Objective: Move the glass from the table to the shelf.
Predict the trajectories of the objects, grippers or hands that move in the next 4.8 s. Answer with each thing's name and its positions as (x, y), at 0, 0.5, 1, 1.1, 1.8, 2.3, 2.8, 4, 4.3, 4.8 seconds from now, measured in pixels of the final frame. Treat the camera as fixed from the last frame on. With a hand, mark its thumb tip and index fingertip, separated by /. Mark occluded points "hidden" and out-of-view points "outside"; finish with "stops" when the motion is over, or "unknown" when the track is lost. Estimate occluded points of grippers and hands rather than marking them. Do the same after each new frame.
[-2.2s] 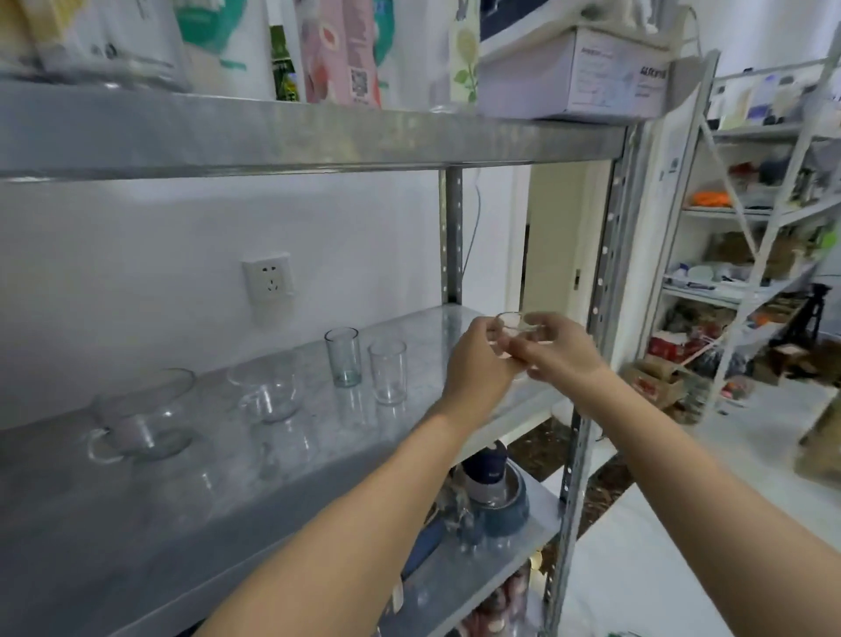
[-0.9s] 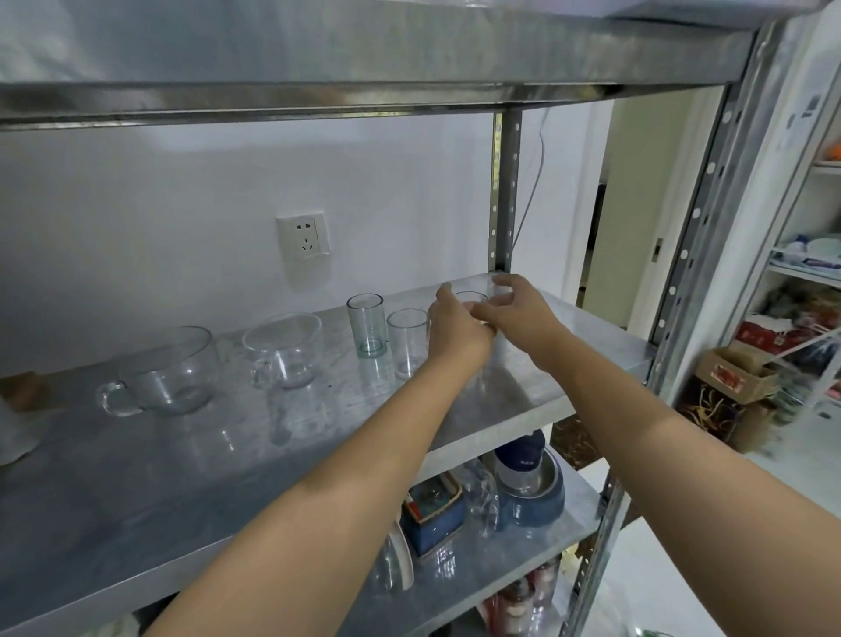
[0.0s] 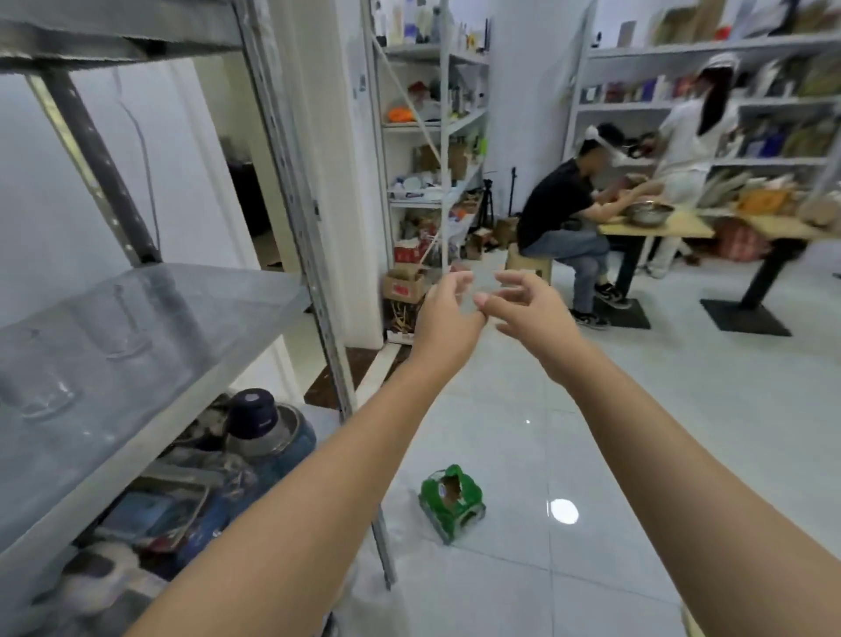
bowl-shaped glass mug: hidden hidden outside outside outside outside outside (496, 166) (252, 203) outside
left hand: (486, 306)/(475, 276) outside outside outside outside outside outside (478, 159)/(441, 153) (236, 181)/(217, 184) outside
right hand: (476, 295)/(493, 277) outside outside outside outside outside outside (497, 175)/(504, 166) (251, 214)/(291, 192) (12, 369)/(51, 313)

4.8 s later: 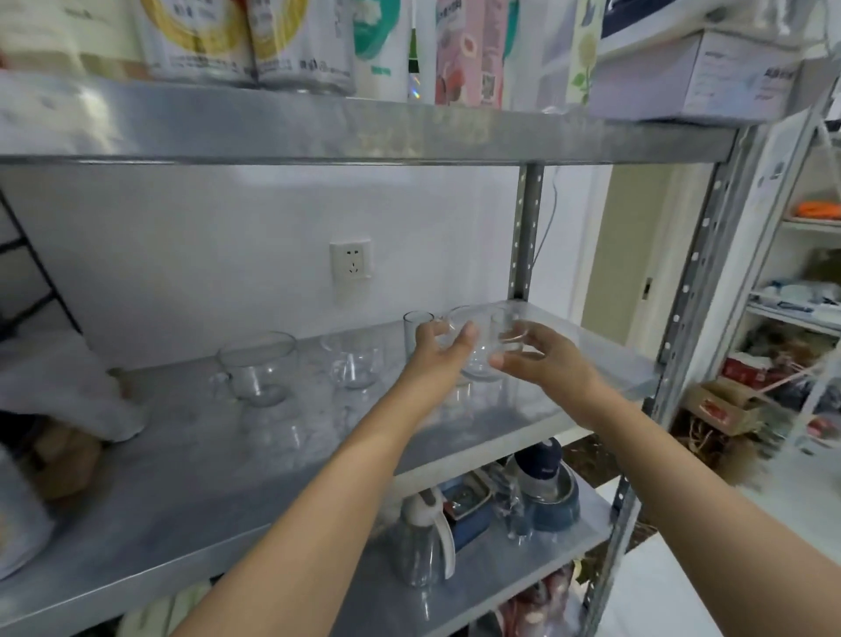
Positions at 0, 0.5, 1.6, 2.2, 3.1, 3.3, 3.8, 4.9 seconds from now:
bowl-shaped glass mug: (478, 341) (455, 382) (442, 386) stops
left hand: (473, 319)/(451, 324) (449, 360)/(423, 364) (484, 295)/(476, 275) (820, 471)/(831, 462) unknown
right hand: (489, 361)/(502, 330) (461, 394)/(473, 370) (507, 349)/(518, 320) outside unknown

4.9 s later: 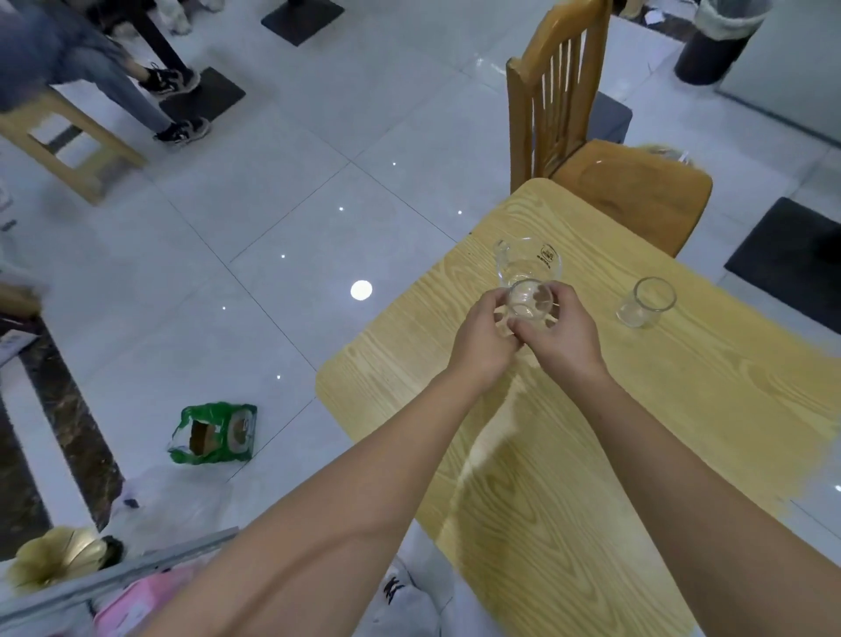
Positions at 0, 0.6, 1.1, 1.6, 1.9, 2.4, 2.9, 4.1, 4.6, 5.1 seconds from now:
small clear glass tumbler: (528, 305) (94, 272) hidden hidden hidden hidden hidden hidden hidden hidden
left hand: (522, 335)/(514, 296) (123, 321)/(72, 269) unknown
right hand: (513, 318)/(535, 286) (51, 312)/(78, 235) unknown

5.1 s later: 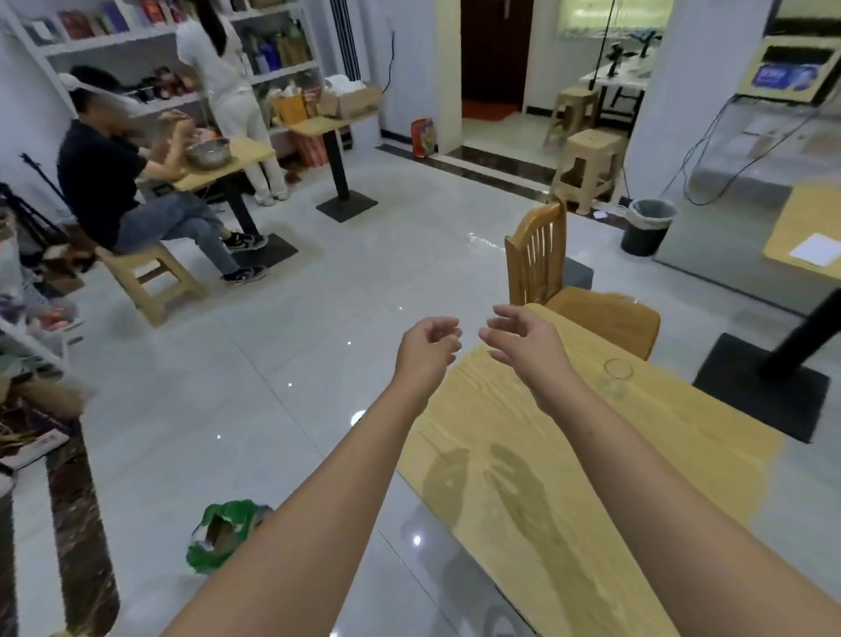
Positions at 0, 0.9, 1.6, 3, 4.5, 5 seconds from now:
glass mug with black lettering: (501, 371) (534, 342) (523, 340) outside hidden hidden
left hand: (454, 343)/(457, 325) (523, 355)/(514, 353) (510, 352)/(509, 351) outside unknown
right hand: (481, 332)/(492, 311) (519, 366)/(544, 336) (510, 361)/(528, 327) outside unknown

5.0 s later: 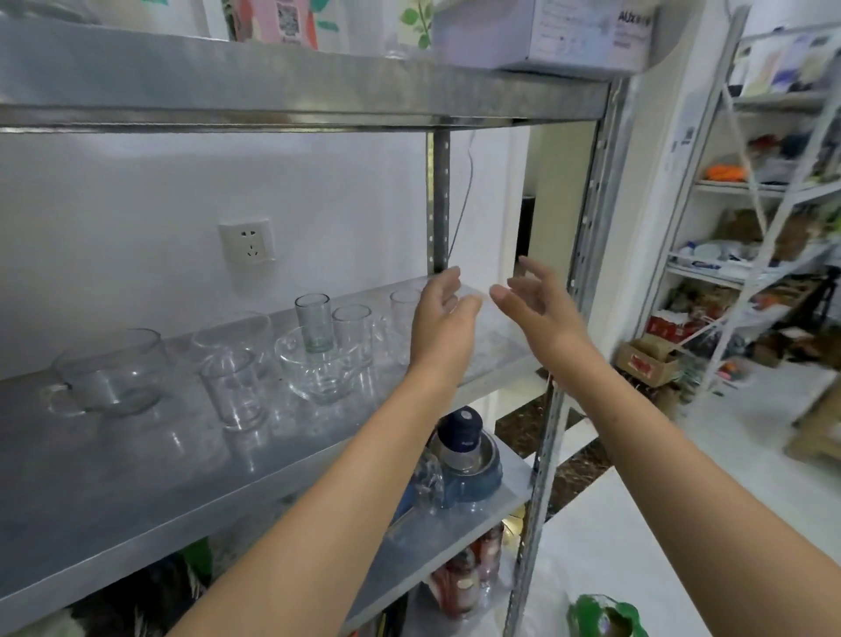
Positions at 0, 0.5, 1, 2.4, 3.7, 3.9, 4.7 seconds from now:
left hand: (472, 295)/(458, 265) (642, 369)/(643, 340) outside unknown
right hand: (493, 287)/(517, 257) (672, 366)/(681, 351) outside unknown

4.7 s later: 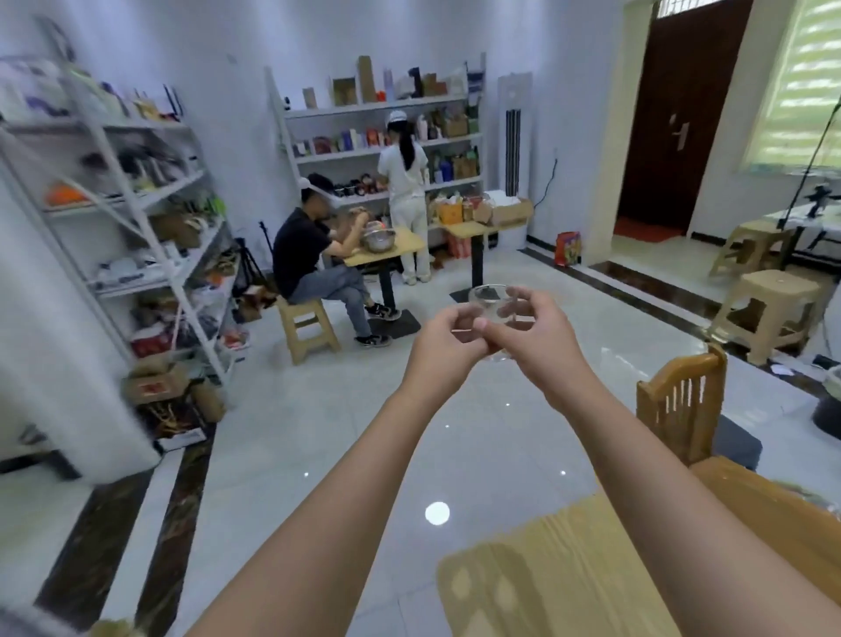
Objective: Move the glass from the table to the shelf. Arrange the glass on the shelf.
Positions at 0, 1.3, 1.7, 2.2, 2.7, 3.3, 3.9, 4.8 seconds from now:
clear thick-rimmed drinking glass: (494, 311) outside outside outside outside outside hidden hidden
left hand: (493, 342)/(482, 315) outside outside outside outside unknown
right hand: (479, 319)/(503, 287) outside outside outside outside unknown

